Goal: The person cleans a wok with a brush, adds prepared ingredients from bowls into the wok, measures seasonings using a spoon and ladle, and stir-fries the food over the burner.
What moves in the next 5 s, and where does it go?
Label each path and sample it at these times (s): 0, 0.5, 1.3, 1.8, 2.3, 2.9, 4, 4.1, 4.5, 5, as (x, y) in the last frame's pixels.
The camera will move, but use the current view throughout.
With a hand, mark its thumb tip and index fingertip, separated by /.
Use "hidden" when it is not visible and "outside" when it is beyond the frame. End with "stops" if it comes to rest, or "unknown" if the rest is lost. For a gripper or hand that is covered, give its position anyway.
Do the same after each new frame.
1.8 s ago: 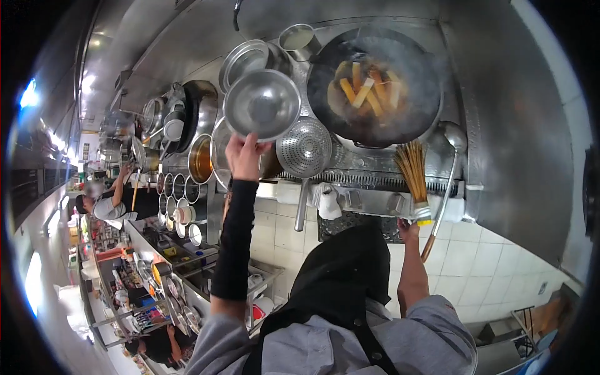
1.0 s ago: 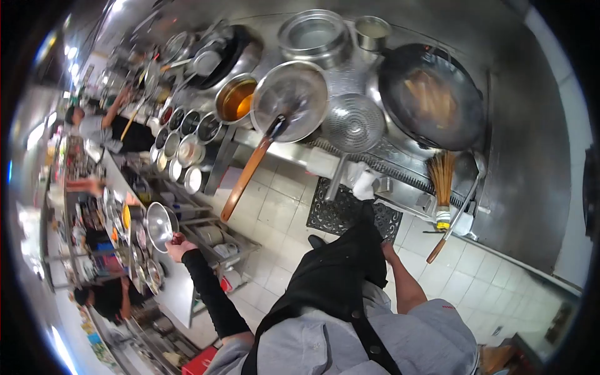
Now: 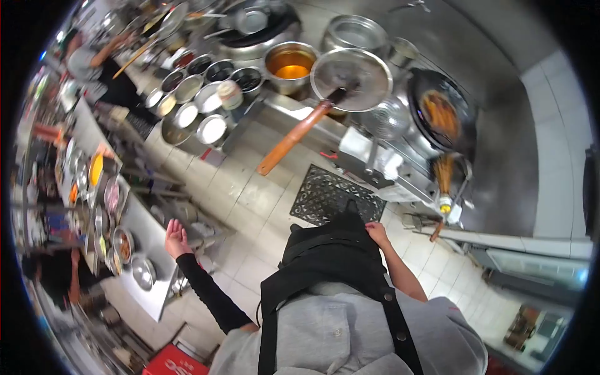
folded white cloth: (391, 165) (391, 165) (391, 165) (391, 165) (391, 165) (391, 165) (423, 187) (430, 188) (437, 187) (421, 183)
left hand: (176, 232)/(171, 220) (515, 286)/(525, 279) (524, 238)/(529, 225) (407, 148)/(416, 145) (308, 154)/(302, 133) (388, 160)/(391, 141) (425, 181)/(424, 177) (429, 183)/(426, 174) (434, 163)/(439, 170) (413, 174)/(411, 167)
right hand: (366, 228)/(366, 225) (373, 233)/(372, 230) (393, 247)/(393, 248) (406, 238)/(405, 240) (405, 243)/(404, 247) (403, 235)/(402, 237) (443, 193)/(439, 195) (442, 188)/(439, 189) (440, 193)/(436, 186) (434, 189)/(433, 192)

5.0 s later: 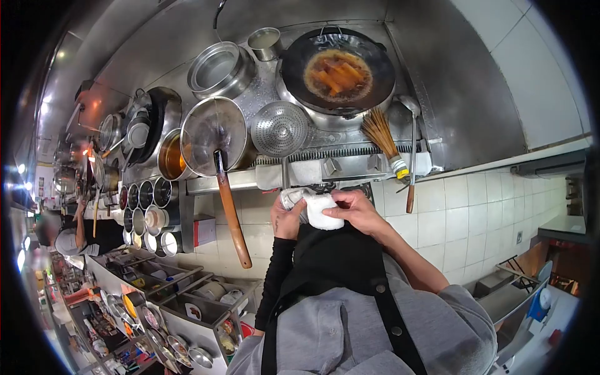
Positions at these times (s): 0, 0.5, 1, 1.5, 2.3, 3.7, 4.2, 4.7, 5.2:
folded white cloth: (314, 208) (289, 228) (322, 211) (364, 179) (364, 161) (360, 163) stops
long steel ladle with wooden grip: (413, 143) (413, 143) (413, 143) (419, 142) (397, 123) (375, 105) (389, 89) (366, 109) (368, 112)
left hand: (304, 200)/(300, 193) (293, 223)/(305, 218) (328, 214)/(330, 206) (376, 187)/(368, 177) (376, 171)/(365, 158) (373, 172)/(362, 159) (377, 175)/(367, 160) stops
right hand: (326, 211)/(330, 211) (298, 235)/(289, 226) (368, 195)/(362, 189) (415, 184)/(417, 191) (416, 147)/(412, 131) (403, 148)/(401, 138) (415, 146)/(414, 136) (400, 158)/(394, 142) (400, 160)/(395, 147)

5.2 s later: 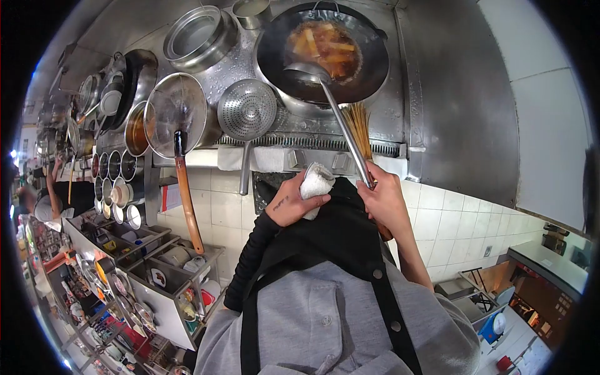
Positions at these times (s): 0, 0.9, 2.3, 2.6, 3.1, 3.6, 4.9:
folded white cloth: (317, 184) (315, 182) (313, 182) (315, 182) (318, 181) (311, 180) (303, 183)
long steel ladle with wooden grip: (338, 116) (347, 112) (334, 92) (359, 142) (360, 147) (355, 101) (342, 101)
left hand: (328, 199)/(320, 177) (326, 196)/(319, 175) (324, 196)/(316, 174) (327, 196)/(320, 176) (330, 196)/(323, 175) (324, 193)/(316, 173) (315, 192)/(307, 176)
right hand: (361, 183)/(360, 165) (367, 170)/(369, 165) (350, 138)/(353, 140) (366, 175)/(367, 166) (369, 187)/(371, 181) (369, 148)/(367, 143) (359, 163)/(357, 156)

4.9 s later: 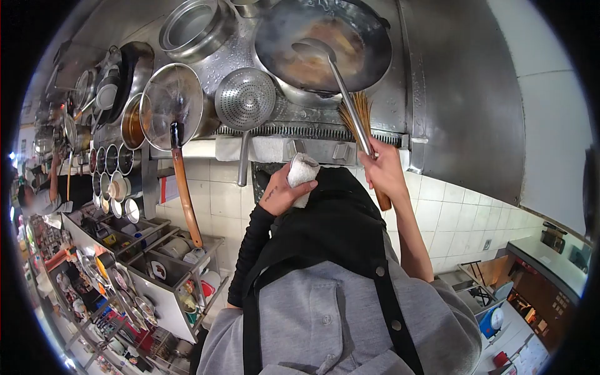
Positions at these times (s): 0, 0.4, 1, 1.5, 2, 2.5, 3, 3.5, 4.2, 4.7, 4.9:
folded white cloth: (303, 174) (309, 171) (304, 174) (306, 174) (301, 175) (305, 171) (305, 170) (305, 172) (464, 244) (282, 186) (273, 164)
long steel ladle with wooden grip: (343, 90) (344, 109) (363, 78) (367, 53) (335, 79) (345, 103) (351, 96) (383, 72) (398, 133) stops
left hand: (315, 184)/(307, 167) (320, 183)/(312, 164) (316, 184)/(307, 168) (318, 185)/(310, 166) (313, 185)/(305, 167) (317, 182)/(308, 164) (317, 181)/(308, 163) (317, 182)/(309, 163) (458, 329)/(504, 305) (313, 216)/(295, 149) (272, 156)/(286, 150)
right hand: (361, 155)/(359, 147) (368, 174)/(367, 159) (373, 125)/(372, 123) (367, 92)/(368, 97) (351, 119)/(348, 118) (367, 167)/(366, 156) (369, 149)/(367, 141) (382, 126)/(387, 120) (385, 184)/(392, 177) (378, 181)/(390, 172) (371, 187)/(380, 186)

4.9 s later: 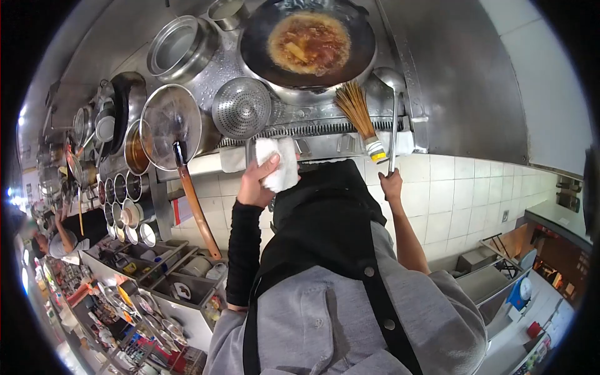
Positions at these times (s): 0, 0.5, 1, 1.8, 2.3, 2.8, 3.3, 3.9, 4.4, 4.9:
folded white cloth: (277, 163) (274, 152) (310, 98) (317, 102) (318, 113) (317, 128) (310, 141) (303, 143) (298, 143) (294, 152)
long steel ladle with wooden grip: (395, 115) (406, 114) (420, 70) outside outside outside outside outside outside outside
large black wok: (307, 41) (307, 41) (308, 37) (308, 42) (306, 44) (300, 54) (289, 62) (285, 68) (279, 66) (265, 61)
left hand: (274, 154)/(288, 148) (277, 147)/(283, 148) (301, 74)/(314, 89) (311, 92)/(315, 93) (311, 102)/(314, 104) (310, 117)/(313, 116) (301, 129)/(306, 128) (292, 130)/(299, 131) (291, 130)/(294, 135) (289, 140)/(308, 133)
right hand: (380, 174)/(389, 172) (386, 176)/(392, 184) (399, 144)/(407, 155) (393, 30)/(400, 32) (375, 11)/(378, 12) (369, 2)/(373, 1) outside outside outside outside

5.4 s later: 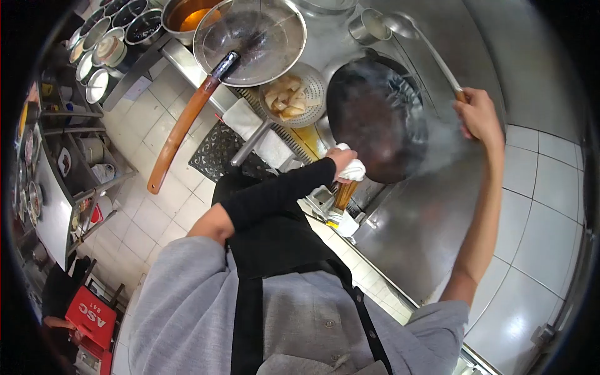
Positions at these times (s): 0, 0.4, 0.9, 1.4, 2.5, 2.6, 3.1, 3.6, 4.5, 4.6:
folded white cloth: (352, 167) (344, 158) (248, 167) (305, 165) (347, 206) (341, 203) (315, 197) (315, 179) (345, 153) (340, 154)
long steel ladle with wooden grip: (432, 51) (351, 3) (343, 23) (379, 152) (383, 216) stops
bamboo wok brush: (342, 200) (342, 200) (342, 200) (342, 200) (348, 189) (345, 195) (391, 146) (377, 128) (375, 95) (370, 117)
left hand: (355, 152)/(357, 159) (355, 138)/(351, 155) (265, 156)/(261, 167) (317, 170)/(314, 163) (360, 210)/(351, 203) (352, 209)/(346, 200) (327, 197)/(321, 196) (326, 177)/(323, 174) (352, 143)/(350, 147) (348, 144)/(341, 145)
right hand: (459, 104)/(460, 107) (353, 26)/(349, 30) (365, 39)/(352, 36) (388, 197)/(378, 189) (334, 212)/(339, 215) (334, 210)/(332, 211) (396, 171)/(410, 166) (375, 148)/(384, 143) (376, 111)/(378, 115) (380, 140)/(382, 138)

